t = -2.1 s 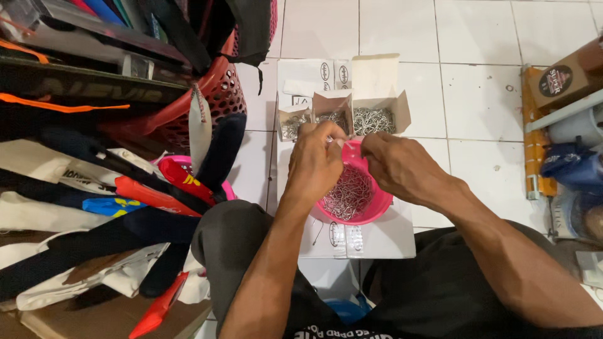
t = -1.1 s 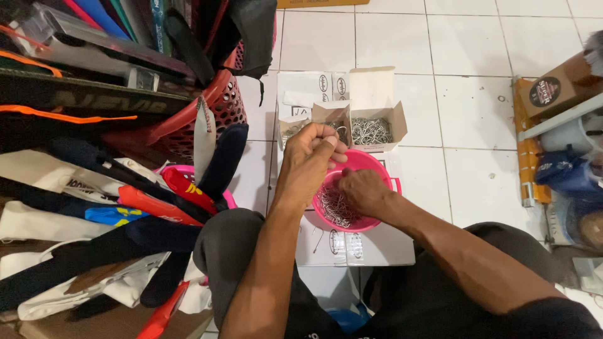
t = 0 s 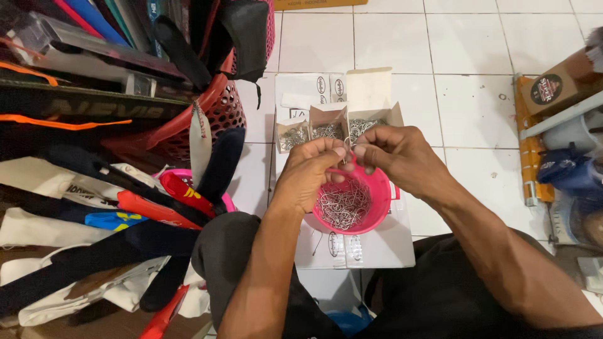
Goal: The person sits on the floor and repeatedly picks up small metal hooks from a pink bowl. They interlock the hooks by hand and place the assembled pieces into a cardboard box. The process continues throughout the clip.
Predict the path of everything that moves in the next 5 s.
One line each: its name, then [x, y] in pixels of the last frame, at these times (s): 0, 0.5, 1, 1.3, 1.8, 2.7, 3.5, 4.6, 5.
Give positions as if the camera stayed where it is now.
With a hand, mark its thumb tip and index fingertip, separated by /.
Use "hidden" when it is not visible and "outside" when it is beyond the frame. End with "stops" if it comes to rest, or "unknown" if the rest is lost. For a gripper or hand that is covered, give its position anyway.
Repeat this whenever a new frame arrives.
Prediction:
silver fishing hook: [345, 151] [347, 153] [330, 139] [287, 125] [288, 125] [310, 129] [345, 167] [346, 163] [334, 153]
silver fishing hook: [352, 150] [353, 150] [351, 142] [317, 137] hidden hidden hidden hidden hidden
silver fishing hook: hidden hidden hidden hidden hidden hidden [350, 184] [357, 162] [376, 135]
left hand: [342, 152]/[346, 149] [347, 154]/[350, 151] [329, 142]/[331, 139] [284, 129]/[288, 127] [288, 130]/[290, 125] [308, 134]/[313, 134] [341, 171]/[350, 166] [346, 162]/[351, 160] [333, 151]/[337, 148]
right hand: [355, 152]/[354, 153] [355, 150]/[354, 151] [356, 141]/[353, 143] [322, 140]/[318, 138] [312, 138]/[309, 138] [342, 203]/[345, 203] [354, 183]/[346, 179] [359, 152]/[359, 157] [375, 133]/[375, 136]

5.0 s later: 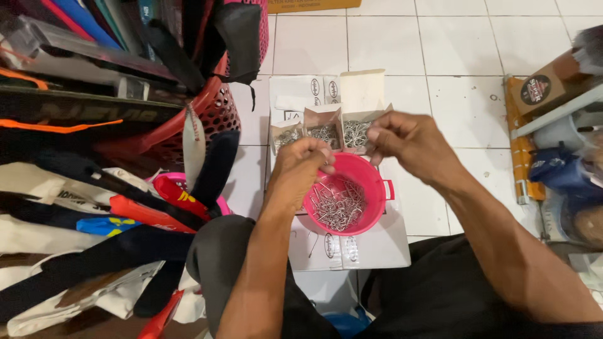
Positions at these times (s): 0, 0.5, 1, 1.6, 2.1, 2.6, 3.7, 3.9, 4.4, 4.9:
silver fishing hook: [328, 154] [318, 145] [314, 136] [319, 137] [319, 137] [319, 138] [339, 172] [337, 168] [341, 150] [343, 160]
silver fishing hook: hidden hidden hidden hidden hidden hidden [346, 185] [348, 186] [350, 148] [348, 159]
left hand: [326, 153]/[331, 150] [317, 148]/[319, 144] [312, 141]/[316, 139] [314, 144]/[319, 142] [313, 144]/[318, 141] [314, 145]/[318, 141] [333, 166]/[342, 164] [328, 159]/[336, 155] [336, 156]/[341, 154] [341, 164]/[345, 160]
right hand: [368, 134]/[368, 137] [373, 126]/[371, 129] [346, 192]/[333, 183] [326, 187]/[329, 191] [323, 191]/[324, 191] [323, 196]/[327, 196] [343, 178]/[344, 181] [348, 194]/[346, 192] [351, 155]/[349, 152] [349, 160]/[350, 165]

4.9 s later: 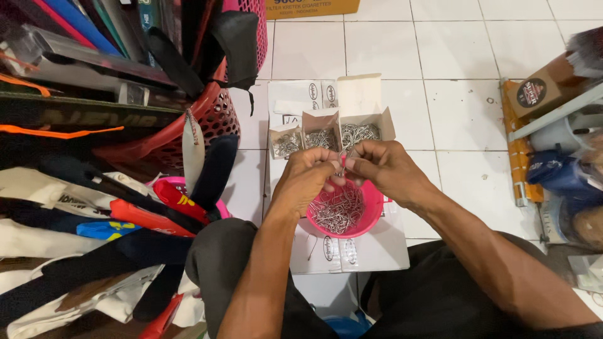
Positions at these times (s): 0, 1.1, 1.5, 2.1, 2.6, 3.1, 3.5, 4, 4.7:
silver fishing hook: [340, 163] [339, 162] [325, 148] [314, 140] [315, 141] [323, 154] [335, 160] [337, 162] [323, 144]
silver fishing hook: [345, 162] [346, 160] [378, 128] hidden hidden hidden hidden hidden hidden
silver fishing hook: hidden hidden hidden hidden hidden [342, 178] [349, 160] [346, 157] [372, 131]
left hand: [337, 167]/[342, 163] [336, 163]/[342, 162] [320, 152]/[325, 149] [309, 150]/[315, 146] [310, 155]/[316, 149] [321, 159]/[328, 156] [331, 166]/[335, 162] [334, 168]/[339, 166] [319, 150]/[322, 148]
right hand: [346, 163]/[347, 168] [345, 155]/[347, 157] [380, 127]/[382, 128] [346, 168]/[348, 166] [339, 201]/[344, 202] [348, 192]/[344, 191] [347, 173]/[350, 170] [348, 168]/[352, 164] [373, 135]/[374, 132]

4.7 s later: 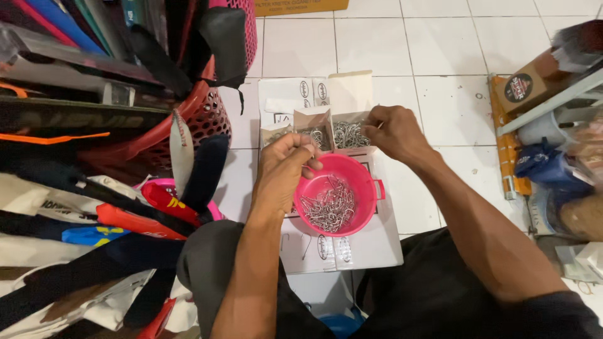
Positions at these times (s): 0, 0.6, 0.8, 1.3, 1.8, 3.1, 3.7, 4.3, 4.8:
silver fishing hook: [316, 142] [326, 147] [317, 142] [315, 140] [319, 152] [271, 131] [269, 128] [275, 129] [284, 136]
silver fishing hook: hidden hidden hidden [333, 182] [338, 183] [290, 136] hidden hidden hidden
left hand: [312, 147]/[315, 146] [325, 149]/[331, 145] [315, 148]/[319, 146] [311, 147]/[315, 145] [312, 156]/[318, 155] [264, 137]/[271, 134] [265, 136]/[271, 132] [270, 138]/[276, 134] [277, 142]/[284, 138]
right hand: [365, 132]/[366, 129] [346, 202]/[342, 202] [329, 201]/[328, 198] [338, 184]/[334, 190] [342, 179]/[338, 187] [297, 139]/[293, 139] [294, 144]/[296, 144] [333, 202]/[336, 197] [339, 188]/[335, 188]

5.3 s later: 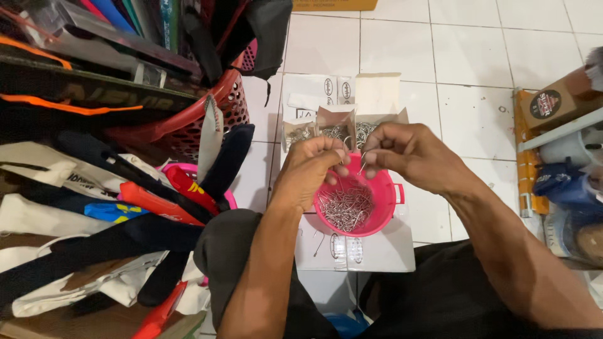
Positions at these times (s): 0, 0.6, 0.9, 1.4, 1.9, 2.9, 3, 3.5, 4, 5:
silver fishing hook: [345, 149] [352, 156] [349, 154] [299, 126] [294, 120] [324, 134] [327, 135] [347, 160] [358, 171] [359, 163]
silver fishing hook: [363, 160] [356, 151] [353, 148] [309, 128] hidden hidden hidden hidden hidden hidden
silver fishing hook: hidden hidden hidden hidden hidden hidden [350, 189] [359, 175] [363, 175] [364, 167]
left hand: [342, 154]/[347, 151] [350, 161]/[354, 158] [347, 159]/[351, 156] [292, 132]/[297, 128] [287, 131]/[294, 128] [319, 142]/[325, 139] [320, 143]/[328, 139] [340, 166]/[349, 163] [355, 177]/[363, 173] [356, 165]/[362, 160]
right hand: [368, 160]/[363, 155] [358, 153]/[357, 147] [357, 150]/[356, 145] [315, 137]/[312, 133] [310, 137]/[311, 138] [348, 199]/[356, 198] [354, 195]/[354, 193] [367, 171]/[367, 179] [370, 176]/[366, 183] [370, 163]/[368, 168]

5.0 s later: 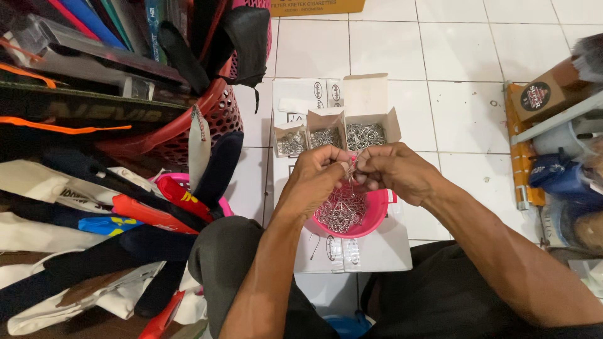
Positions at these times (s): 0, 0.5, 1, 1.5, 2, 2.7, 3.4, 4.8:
silver fishing hook: [347, 166] [345, 160] [347, 163] [344, 164] [335, 161] [280, 130] [301, 138] [342, 163]
silver fishing hook: [353, 169] [352, 172] [352, 175] [362, 169] [349, 166] [297, 134] hidden hidden
left hand: [344, 168]/[350, 163] [344, 163]/[350, 158] [343, 165]/[352, 161] [342, 169]/[348, 168] [333, 163]/[338, 161] [278, 139]/[282, 135] [294, 148]/[303, 146] [340, 167]/[346, 166]
right hand: [359, 165]/[357, 170] [357, 167]/[358, 173] [359, 170]/[360, 178] [372, 166]/[369, 172] [358, 164]/[356, 168] [305, 135]/[311, 138] [339, 200]/[343, 202] [354, 158]/[352, 155]

